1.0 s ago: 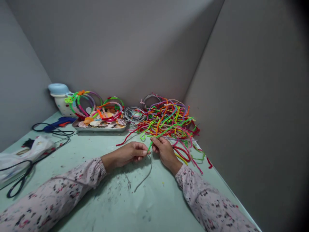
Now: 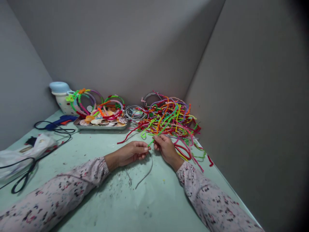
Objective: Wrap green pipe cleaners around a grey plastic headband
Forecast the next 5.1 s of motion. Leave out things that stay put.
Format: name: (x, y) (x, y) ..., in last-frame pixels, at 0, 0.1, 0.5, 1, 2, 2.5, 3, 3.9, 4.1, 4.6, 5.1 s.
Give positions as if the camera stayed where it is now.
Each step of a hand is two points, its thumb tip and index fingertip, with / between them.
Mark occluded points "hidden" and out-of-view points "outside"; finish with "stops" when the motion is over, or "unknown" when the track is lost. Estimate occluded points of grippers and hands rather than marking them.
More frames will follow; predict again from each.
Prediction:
left hand: (149, 151)/(150, 149) (149, 151)/(150, 150) (148, 148)/(147, 149) (148, 148)/(146, 150) (145, 144)/(147, 148) (147, 149)/(147, 149) (147, 150)/(148, 150) (149, 149)/(149, 150) (150, 150)/(150, 151) stops

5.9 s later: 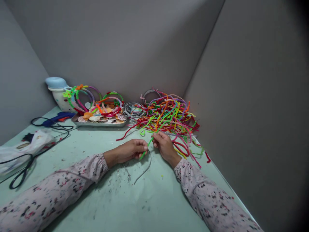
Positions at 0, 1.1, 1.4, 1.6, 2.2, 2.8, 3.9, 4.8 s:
green pipe cleaner: (159, 126) (158, 129) (158, 128) (158, 129) (156, 133) (153, 140) (148, 148) (143, 155)
left hand: (150, 149)/(147, 150) (152, 156)/(148, 156) (152, 155)/(150, 156) (152, 153)/(149, 154) (153, 159)/(149, 159) (153, 152)/(148, 154) (153, 151)/(150, 154) (152, 149)/(148, 153)

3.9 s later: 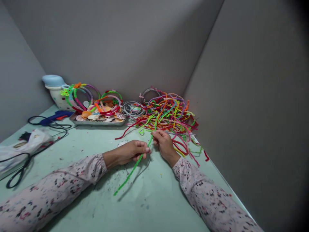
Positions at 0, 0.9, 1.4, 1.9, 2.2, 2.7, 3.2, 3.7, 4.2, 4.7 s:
green pipe cleaner: (147, 147) (142, 154) (137, 156) (134, 157) (130, 159) (126, 161) (124, 163) (123, 165) (126, 191) (111, 189)
left hand: (152, 149)/(149, 153) (151, 148)/(147, 151) (150, 147)/(147, 150) (149, 145)/(148, 148) (150, 147)/(148, 150) (150, 147)/(147, 151) (150, 148)/(148, 151) (150, 147)/(147, 151) (150, 143)/(149, 148) (148, 144)/(146, 147)
right hand: (154, 132)/(154, 137) (153, 132)/(154, 136) (153, 132)/(155, 136) (153, 132)/(155, 134) (156, 130)/(158, 134) (156, 130)/(157, 132) (159, 129)/(159, 129) (162, 128)/(164, 130) (151, 133)/(151, 135) (153, 133)/(151, 133)

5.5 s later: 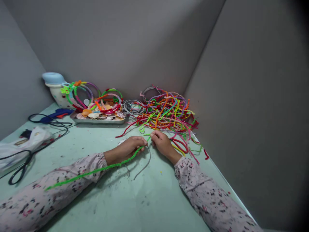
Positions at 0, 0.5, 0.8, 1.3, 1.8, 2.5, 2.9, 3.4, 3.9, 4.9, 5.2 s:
green pipe cleaner: (100, 170) (100, 170) (101, 170) (101, 172) (99, 171) (101, 175) (111, 191) (108, 190) (128, 189) (120, 188) (121, 187)
right hand: (151, 135)/(152, 139) (152, 135)/(149, 134) (151, 136)/(148, 135) (151, 136)/(147, 135) (152, 137)/(147, 135) (151, 136)/(149, 136) (151, 138)/(149, 139) (151, 139)/(149, 139) (151, 140)/(149, 141) (153, 141)/(151, 142) (151, 138)/(149, 140)

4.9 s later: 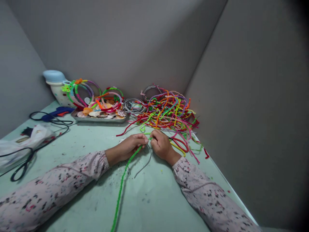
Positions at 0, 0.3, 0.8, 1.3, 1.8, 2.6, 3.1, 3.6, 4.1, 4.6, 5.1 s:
green pipe cleaner: (121, 186) (121, 185) (126, 183) (117, 184) (110, 187) (108, 189) (124, 187) (124, 187) (101, 185) (101, 187) (103, 188)

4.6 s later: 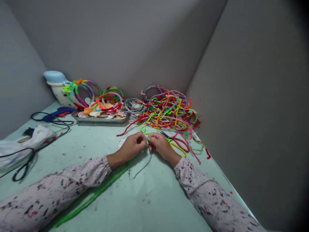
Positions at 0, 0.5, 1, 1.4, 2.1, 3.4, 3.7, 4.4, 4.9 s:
green pipe cleaner: (103, 189) (105, 190) (100, 184) (99, 185) (97, 184) (97, 185) (97, 185) (100, 184) (99, 182)
right hand: (149, 139)/(148, 142) (149, 139)/(149, 142) (150, 138)/(147, 134) (149, 141)/(146, 138) (149, 140)/(146, 140) (149, 140)/(148, 142) (151, 142)/(148, 143) (151, 138)/(150, 139) (152, 139)/(151, 141)

